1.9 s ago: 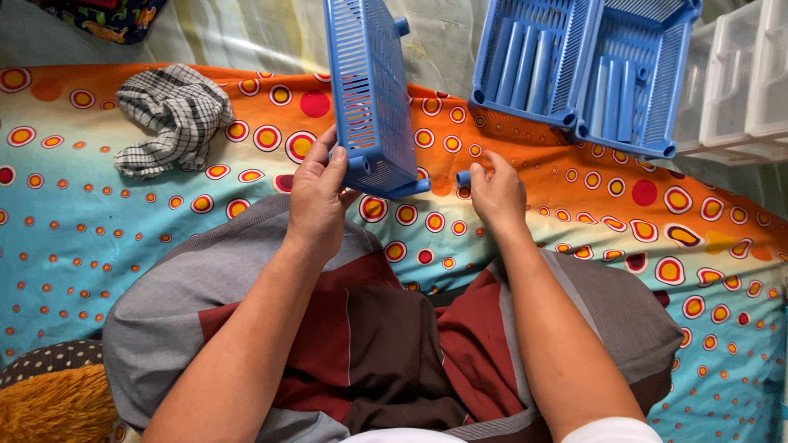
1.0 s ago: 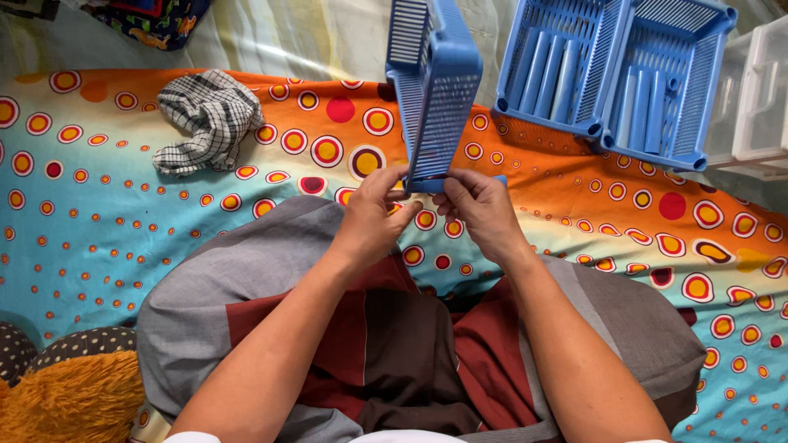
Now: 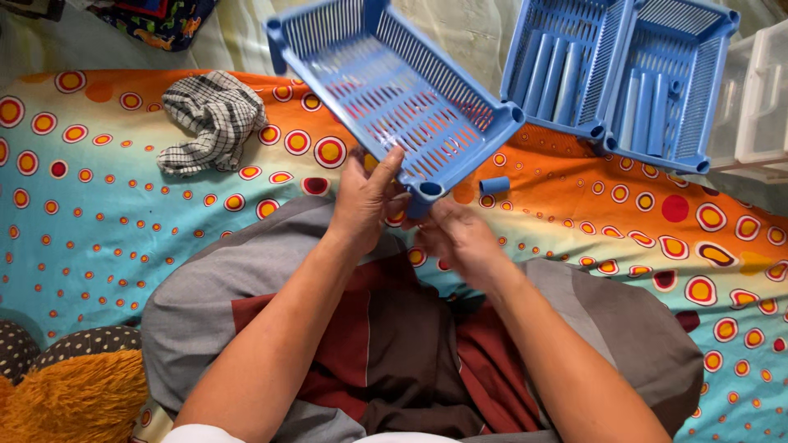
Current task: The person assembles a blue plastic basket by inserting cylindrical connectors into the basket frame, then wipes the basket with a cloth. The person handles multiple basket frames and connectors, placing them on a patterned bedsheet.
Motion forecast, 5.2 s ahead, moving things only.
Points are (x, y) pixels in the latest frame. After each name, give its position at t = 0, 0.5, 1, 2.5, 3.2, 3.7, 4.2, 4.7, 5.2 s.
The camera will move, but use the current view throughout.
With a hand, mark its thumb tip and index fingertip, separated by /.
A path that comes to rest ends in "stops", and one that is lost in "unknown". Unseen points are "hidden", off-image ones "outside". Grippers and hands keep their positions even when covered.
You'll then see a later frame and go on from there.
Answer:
blue plastic basket: (394, 101) (437, 93) (434, 103) (438, 105) (429, 98) (417, 100) (424, 96) (423, 100) (417, 86)
short blue tube connector: (419, 208) (429, 200) (422, 193) (437, 195) (438, 182) (466, 216) (536, 178) (541, 184) (541, 184)
short blue tube connector: (278, 57) hidden hidden hidden hidden hidden hidden hidden outside
short blue tube connector: (372, 17) (388, 44) (402, 69) (405, 72) (396, 63) hidden hidden hidden (389, 61)
left hand: (398, 148)/(388, 139) (428, 172)/(408, 127) (441, 200)/(437, 173) (460, 208)/(459, 175) (440, 191)/(443, 159) (463, 233)/(458, 185) (453, 220)/(457, 154) (452, 220)/(464, 158) (452, 226)/(463, 164)
right hand: (433, 205)/(414, 203) (459, 203)/(442, 184) (450, 215)/(440, 198) (477, 185)/(456, 187) (477, 174)/(467, 163) (473, 228)/(475, 202) (537, 179)/(539, 176) (494, 183)/(501, 167) (485, 152)/(483, 150)

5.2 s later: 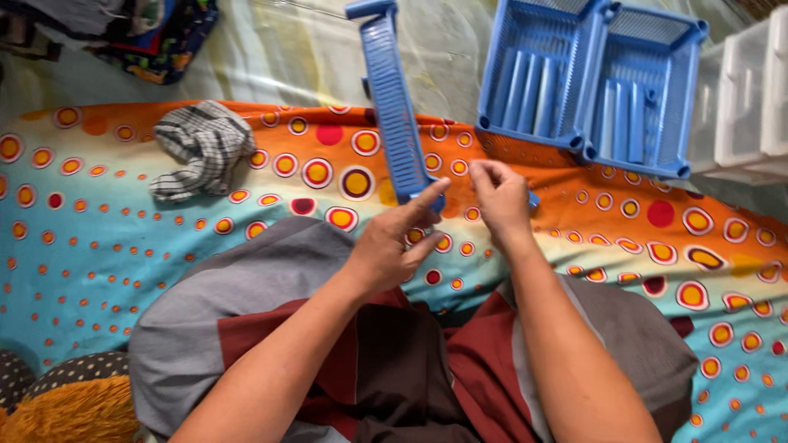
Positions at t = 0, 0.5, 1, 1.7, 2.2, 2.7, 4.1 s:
blue plastic basket: (395, 108) (406, 77) (413, 114) (379, 122) (404, 131) (426, 138) (428, 138)
short blue tube connector: (357, 10) (452, 59) (539, 102) (497, 202) (452, 208) (441, 208) (441, 208)
short blue tube connector: (367, 87) (418, 55) (469, 22) (485, 128) hidden hidden hidden
left hand: (438, 238)/(444, 179) (422, 227)/(422, 202) (344, 160)/(340, 138) (369, 187)/(356, 146) (424, 205)/(418, 162) (425, 217)/(428, 204) (426, 221)/(422, 187)
right hand: (469, 166)/(469, 164) (433, 116)/(429, 94) (431, 175)/(423, 172) (467, 196)/(491, 193) (459, 194)/(439, 207) (443, 204)/(442, 220) (446, 209)/(436, 197)

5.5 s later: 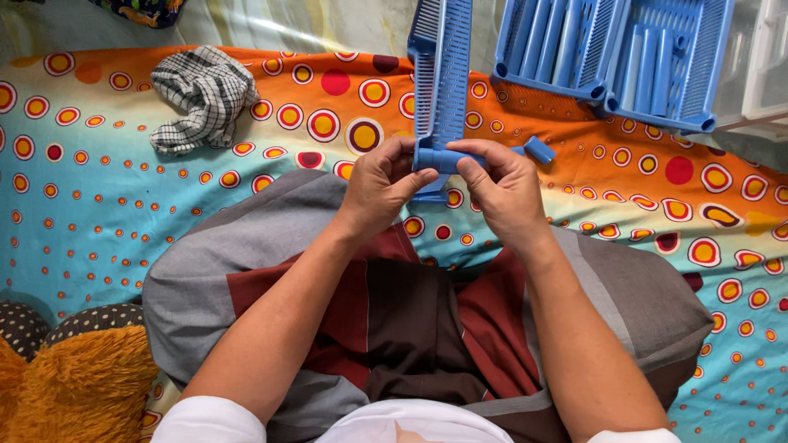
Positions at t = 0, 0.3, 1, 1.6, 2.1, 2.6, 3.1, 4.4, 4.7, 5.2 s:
blue plastic basket: (441, 84) (436, 85) (447, 81) (419, 74) (416, 76) (362, 80) (408, 71) (421, 79) stops
short blue tube connector: (458, 161) (518, 125) (525, 151) stops
short blue tube connector: hidden hidden hidden (453, 162) (467, 149) (425, 163) (413, 161) (412, 171) (410, 169) (406, 170)
left hand: (433, 174)/(431, 148) (428, 167)/(428, 141) (428, 179)/(427, 166) (410, 141)/(408, 103) (412, 139)/(384, 113) (431, 152)/(404, 137) (425, 161)/(420, 145) (441, 180)/(425, 162) (440, 176)/(425, 154) (424, 155)/(406, 156)
right hand: (462, 161)/(452, 150) (534, 134)/(521, 116) (531, 157)/(535, 157) (445, 166)/(448, 150) (485, 153)/(478, 150) (439, 169)/(421, 158) (464, 157)/(477, 145) (451, 178)/(451, 127) (449, 175)/(450, 126) (440, 186)/(435, 139)

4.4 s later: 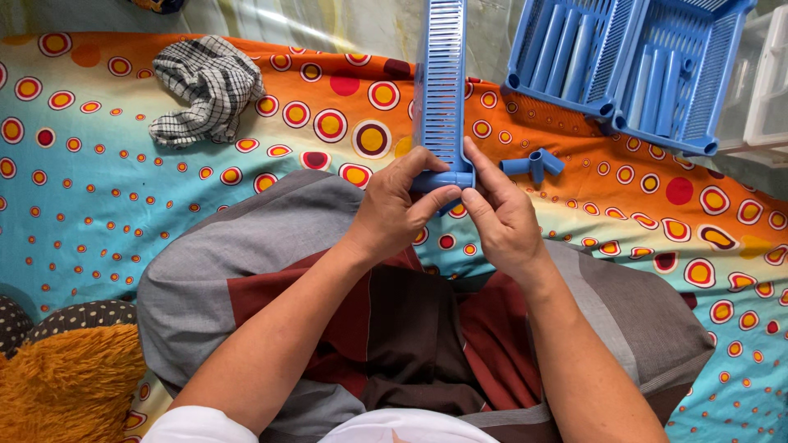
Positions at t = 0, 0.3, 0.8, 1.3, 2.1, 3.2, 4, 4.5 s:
left hand: (456, 193)/(441, 174) (456, 189)/(441, 166) (440, 167)/(420, 167) (423, 155)/(430, 174) (449, 204)/(450, 157) (447, 200)/(447, 163) (422, 153)/(429, 180) (415, 154)/(416, 178)
right hand: (465, 191)/(467, 141) (463, 188)/(466, 139) (454, 199)/(451, 151) (450, 199)/(447, 149) (459, 193)/(460, 139) (460, 194)/(460, 143) (456, 195)/(455, 144) (451, 195)/(450, 145)

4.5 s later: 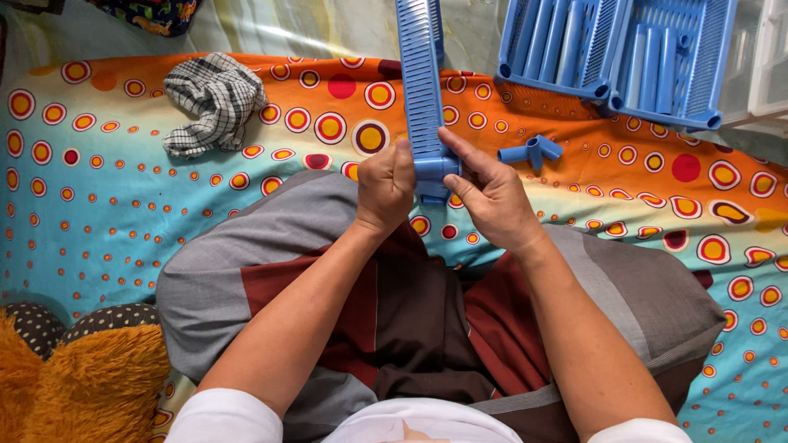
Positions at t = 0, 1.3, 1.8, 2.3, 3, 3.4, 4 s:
blue plastic basket: (422, 84) (419, 97) (363, 151) (364, 151) (362, 149) (364, 150) (345, 127)
short blue tube connector: (417, 169) (455, 179) (483, 161) (484, 148) (482, 144) (482, 142) (492, 155)
left hand: (406, 144)/(411, 168) (434, 167)/(456, 109) (466, 172)/(471, 104) (464, 161)/(470, 108) (458, 162)/(465, 109) (460, 165)/(465, 111) (444, 148)/(445, 84)
right hand: (445, 182)/(441, 133) (496, 170)/(485, 127) (484, 141)/(505, 130) (472, 138)/(484, 150) (469, 141)/(483, 153) (471, 140)/(479, 151) (488, 155)/(498, 139)

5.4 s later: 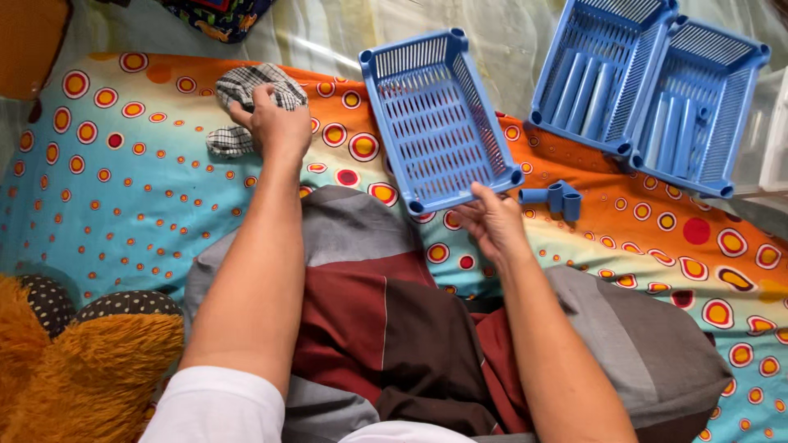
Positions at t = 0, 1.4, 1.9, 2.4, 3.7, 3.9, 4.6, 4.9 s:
blue plastic basket: (437, 123) (439, 110) (442, 118) (451, 126) (501, 317) (497, 302) (501, 294) (496, 289)
checkered cloth: (256, 105) (500, 201) (569, 203) (564, 185) (495, 287) (476, 304) (466, 304) (476, 234)
left hand: (298, 112)/(272, 91) (472, 180)/(486, 192) (398, 144)/(389, 156) (422, 171)/(410, 172) (424, 287)/(445, 271) (423, 275)/(443, 263) (423, 268)/(445, 261) (423, 264)/(443, 257)
right hand: (477, 185)/(470, 185) (529, 183)/(572, 157) (552, 210)/(555, 190) (546, 193)/(559, 169) (477, 294)/(471, 251) (450, 311)/(452, 275) (458, 318)/(444, 288) (455, 239)/(456, 216)

